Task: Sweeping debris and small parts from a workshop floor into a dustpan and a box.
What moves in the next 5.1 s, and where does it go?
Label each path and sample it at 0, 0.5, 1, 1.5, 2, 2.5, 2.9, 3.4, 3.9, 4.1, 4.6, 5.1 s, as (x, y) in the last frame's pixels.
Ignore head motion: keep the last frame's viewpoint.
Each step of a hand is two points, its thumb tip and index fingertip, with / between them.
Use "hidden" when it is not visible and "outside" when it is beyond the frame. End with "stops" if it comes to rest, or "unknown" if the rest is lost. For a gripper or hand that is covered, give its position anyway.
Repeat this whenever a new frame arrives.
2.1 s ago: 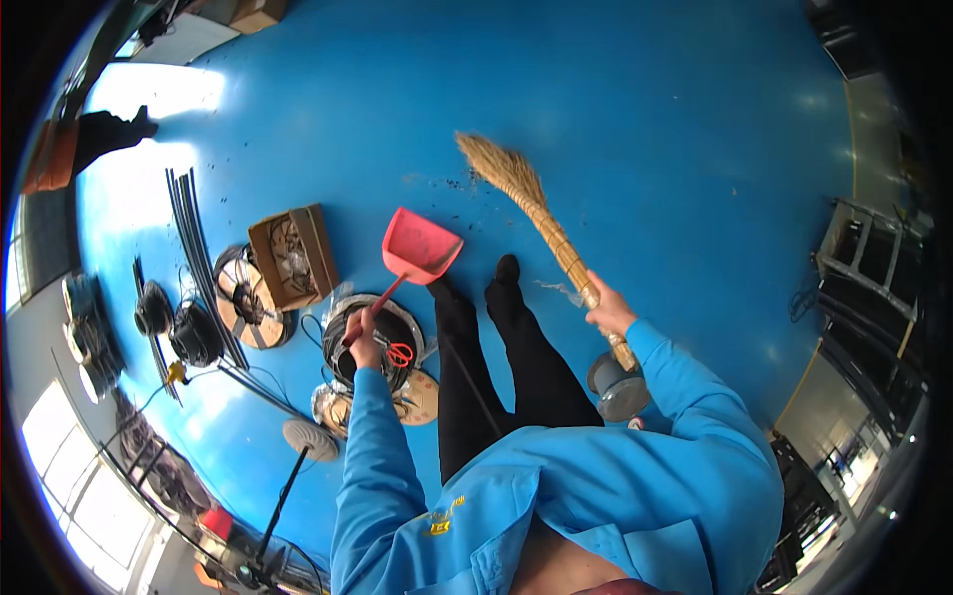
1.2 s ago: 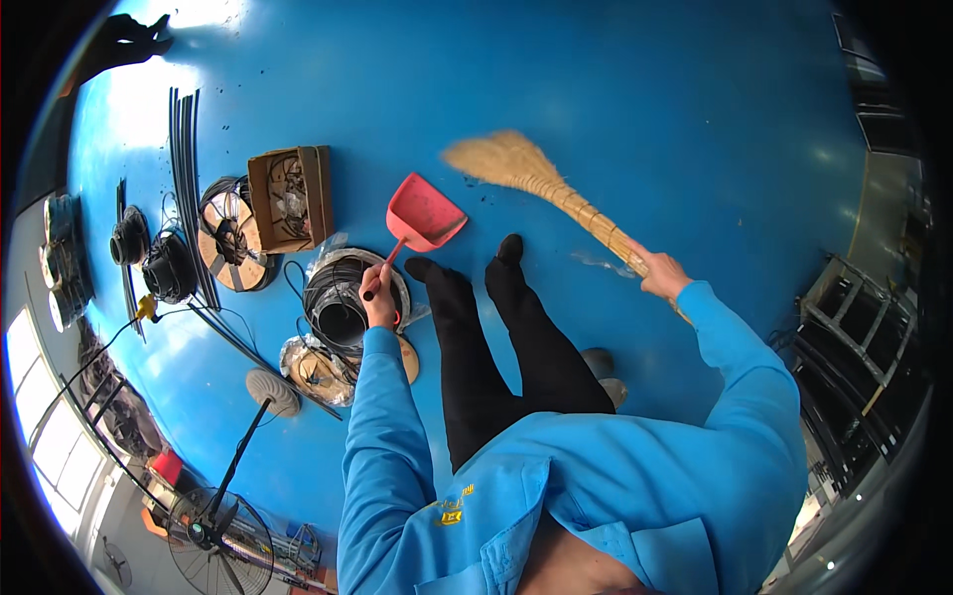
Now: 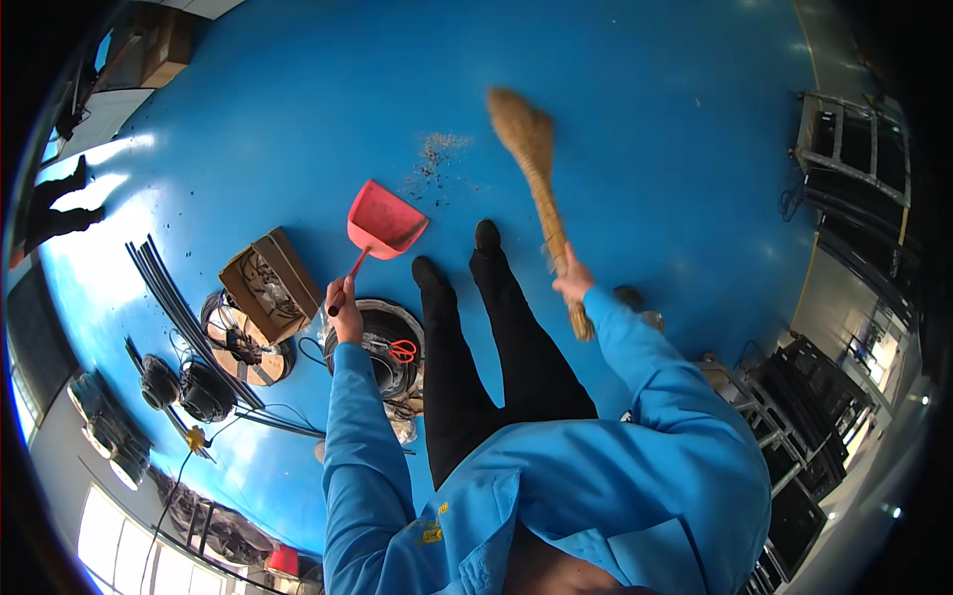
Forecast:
straw broom: (542, 193) (600, 230) (535, 283) (556, 316) (521, 339) (460, 290) (442, 275) (475, 242) (485, 193) (480, 223) (481, 243) (469, 237)
red long-handled dustpan: (383, 225) (375, 233) (389, 232) (402, 231) (392, 236) (378, 228) (362, 226) (363, 232) (370, 233) (364, 241) (370, 227) (367, 239)
left hand: (348, 281)/(351, 283) (334, 276)/(338, 280) (327, 265)/(329, 270) (332, 260)/(332, 264) (316, 258)/(319, 264) (311, 256)/(313, 263) (326, 258)/(328, 263) (345, 266)/(345, 274) (362, 257)/(360, 265) (361, 263)/(358, 271) (375, 236)/(372, 245) (365, 255)/(364, 263)
right hand: (562, 278)/(575, 238) (586, 284)/(592, 265) (527, 376)/(544, 342) (517, 361)/(531, 346) (496, 409)/(512, 384) (432, 357)/(446, 329) (432, 346)/(442, 311) (504, 328)/(509, 284) (532, 266)/(522, 220) (548, 294)/(532, 251) (523, 316)/(520, 275) (522, 312)/(517, 265)

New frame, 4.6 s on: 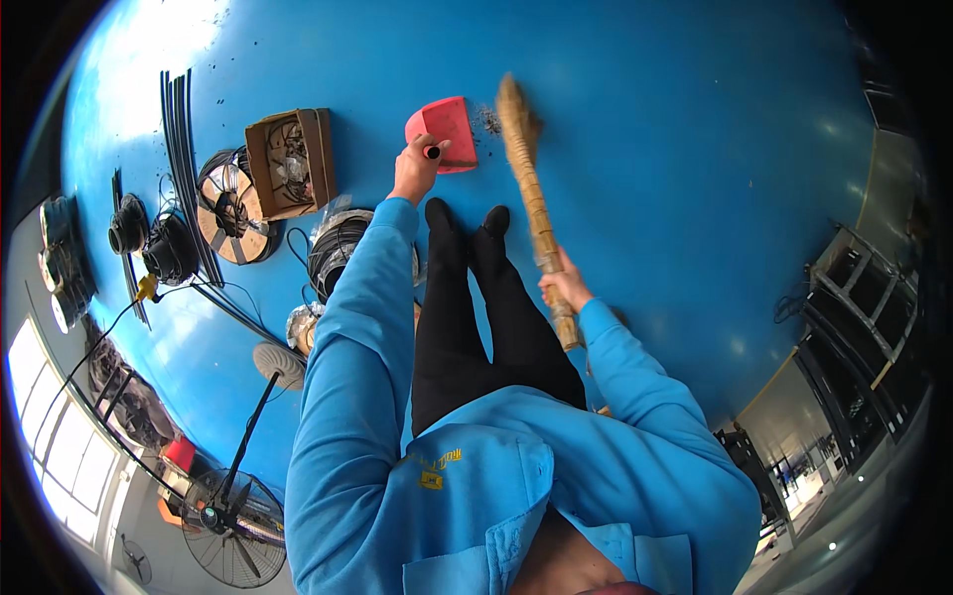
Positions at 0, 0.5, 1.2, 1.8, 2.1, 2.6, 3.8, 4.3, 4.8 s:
straw broom: (533, 201) (529, 188) (513, 233) (524, 205) (467, 240) (484, 201) (399, 111) (446, 132) (473, 138)
red long-handled dustpan: (444, 135) (435, 144) (414, 160) (390, 171) (363, 175) (366, 181) (415, 258) (424, 269) (423, 256)
left hand: (446, 145)/(436, 152) (427, 157)/(418, 166) (407, 177)/(399, 184) (386, 193)/(380, 201) (378, 193)/(374, 201) (367, 200)/(369, 211) (423, 294)/(436, 298) (433, 298)/(446, 303) (435, 282)/(446, 288)
right hand: (545, 283)/(553, 247) (550, 278)/(559, 235) (516, 309)/(528, 274) (523, 288)/(537, 242) (520, 333)/(522, 282) (553, 270)/(538, 224) (484, 76)/(438, 77) (535, 79)/(485, 92) (577, 104)/(530, 107)

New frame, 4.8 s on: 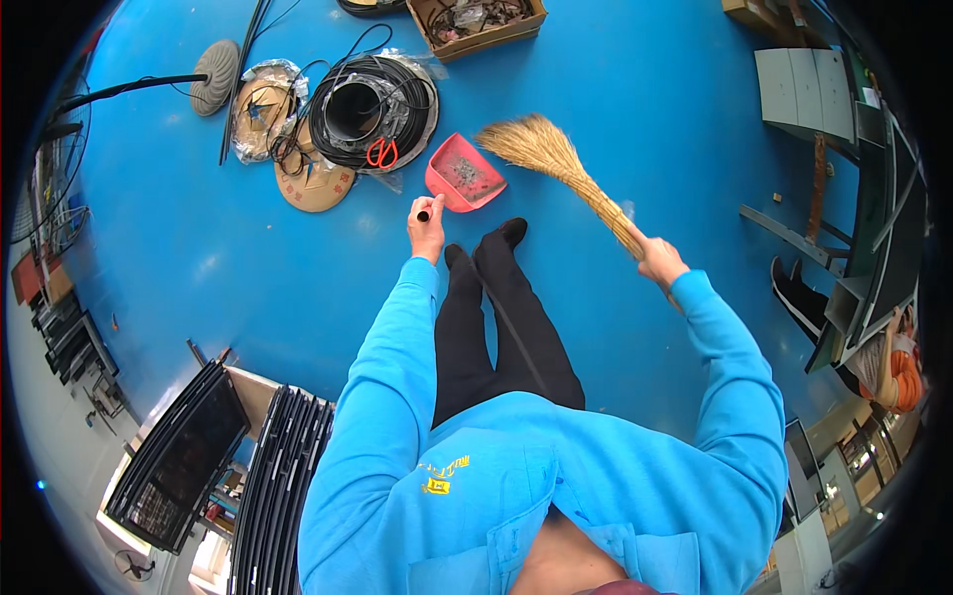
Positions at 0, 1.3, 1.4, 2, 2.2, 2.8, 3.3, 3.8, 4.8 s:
straw broom: (585, 187) (557, 246) (516, 265) (511, 306) (482, 315) (480, 288) (518, 221) (447, 306) (588, 213)
red long-handled dustpan: (462, 177) (446, 200) (421, 204) (415, 233) (401, 237) (388, 254) (374, 280) (357, 300) (366, 209)
left hand: (440, 199)/(437, 212) (443, 213)/(436, 225) (433, 216)/(425, 227) (414, 256)/(407, 262) (402, 261)/(397, 266) (381, 274)/(381, 282) (355, 309)/(360, 314) (345, 316)/(352, 325) (272, 280)/(283, 286)
right hand: (646, 265)/(629, 228) (567, 320)/(575, 281) (550, 345)/(555, 300) (510, 376)/(529, 341) (519, 392)/(524, 352) (516, 346)/(514, 304) (543, 289)/(547, 244) (509, 358)/(498, 317) (622, 301)/(618, 256)

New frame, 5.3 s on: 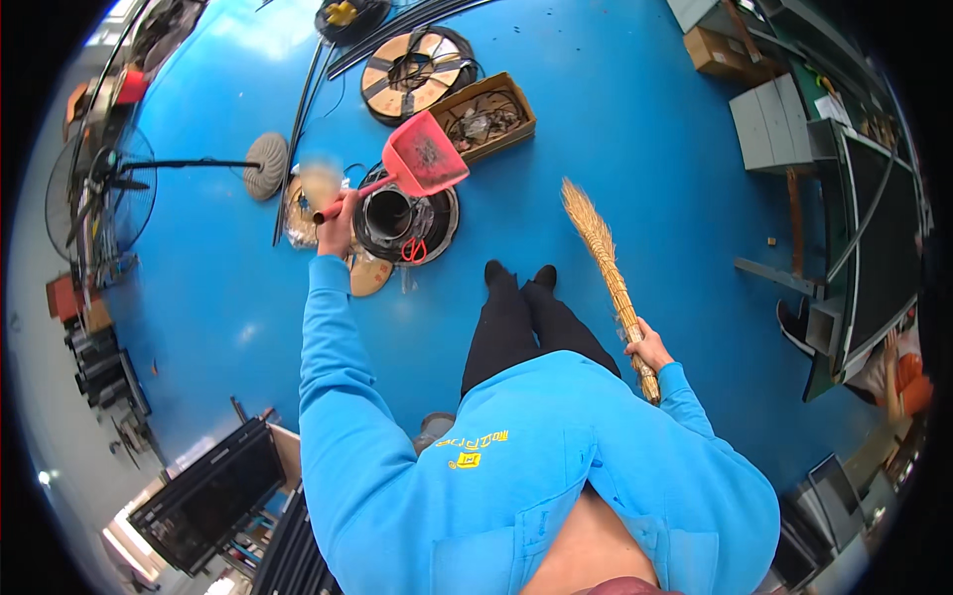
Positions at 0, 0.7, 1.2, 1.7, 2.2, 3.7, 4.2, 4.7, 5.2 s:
straw broom: (614, 280) (617, 282) (604, 252) (604, 216) (609, 124) outside outside outside outside
red long-handled dustpan: (421, 159) (464, 99) (466, 101) (469, 91) (461, 68) (432, 1) (420, 2) (423, 1) outside
left hand: (352, 194)/(355, 199) (521, 188)/(514, 183) (524, 209)/(518, 202) (515, 204)/(507, 195) (507, 151)/(494, 147) (476, 4)/(469, 2) outside outside outside
right hand: (630, 351)/(634, 317) (621, 357)/(633, 331) (609, 331)/(623, 304) (616, 292)/(628, 260) (643, 162)/(641, 147) outside outside outside outside

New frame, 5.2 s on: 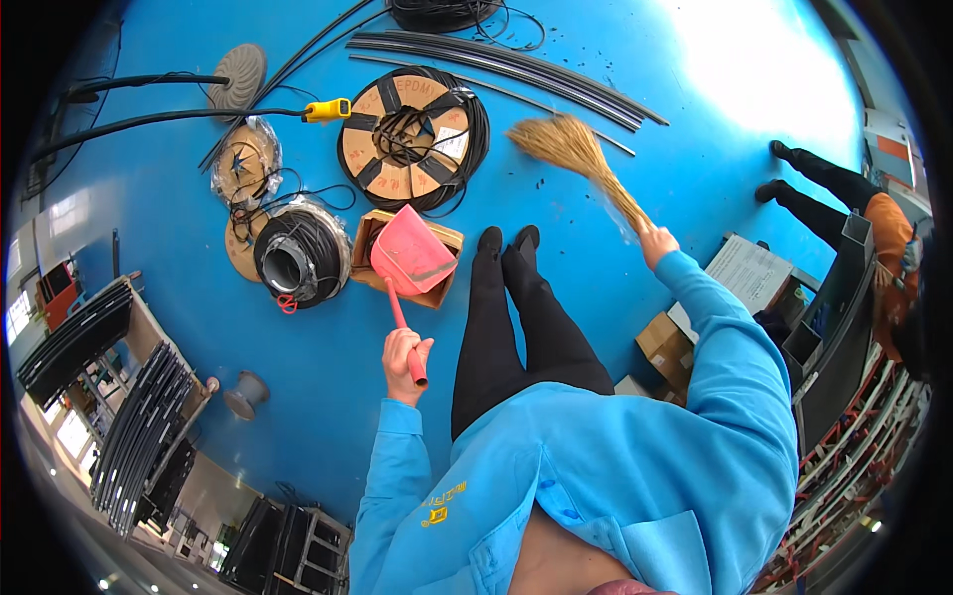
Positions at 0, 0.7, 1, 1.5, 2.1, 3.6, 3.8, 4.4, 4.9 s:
straw broom: (599, 174) (598, 215) (585, 240) (600, 283) (685, 294) (667, 289) (650, 293) (643, 315) (634, 334)
red long-handled dustpan: (411, 257) (429, 242) (448, 226) (519, 213) (595, 219) (654, 235) (654, 234) (682, 254) (672, 264)
left hand: (432, 339)/(422, 344) (424, 321)/(413, 325) (424, 300)/(414, 303) (458, 260)/(447, 263) (534, 248)/(527, 249) (623, 224)/(618, 219) (631, 214)/(627, 208) (664, 218)/(661, 209) unknown
right hand: (650, 235)/(642, 213) (641, 276)/(635, 254) (608, 318)/(607, 287) (601, 339)/(595, 321) (662, 320)/(655, 322) (644, 302)/(626, 297) (622, 302)/(604, 292) (617, 315)/(601, 305) (598, 346)/(592, 345)

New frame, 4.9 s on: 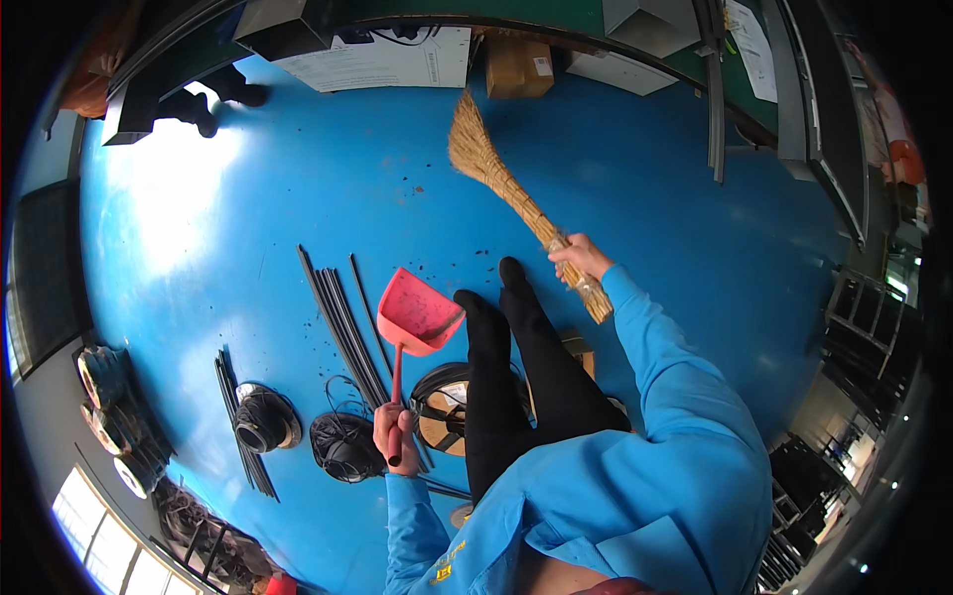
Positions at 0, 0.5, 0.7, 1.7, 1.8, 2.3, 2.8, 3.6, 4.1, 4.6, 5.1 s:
straw broom: (518, 201) (568, 181) (573, 195) (508, 75) (502, 87) (548, 122) (538, 196) (484, 178) (456, 203) (560, 173) (572, 221)
red long-handled dustpan: (415, 309) (434, 314) (432, 324) (434, 304) (429, 310) (435, 313) (423, 314) (423, 332) (423, 323) (433, 316) (455, 313)
short curved black rubber strip: hidden hidden hidden hidden hidden (454, 109) (402, 175) (379, 211) (370, 213) (438, 235) (438, 235)
right hand: (555, 256)/(558, 256) (602, 228)/(602, 234) (607, 240)/(609, 238) (503, 100)/(509, 101) (511, 120)/(515, 118) (584, 159)/(584, 153) (610, 246)/(590, 211) (566, 214)/(539, 187) (524, 243)/(509, 227) (615, 249)/(605, 209) (630, 298)/(624, 259)

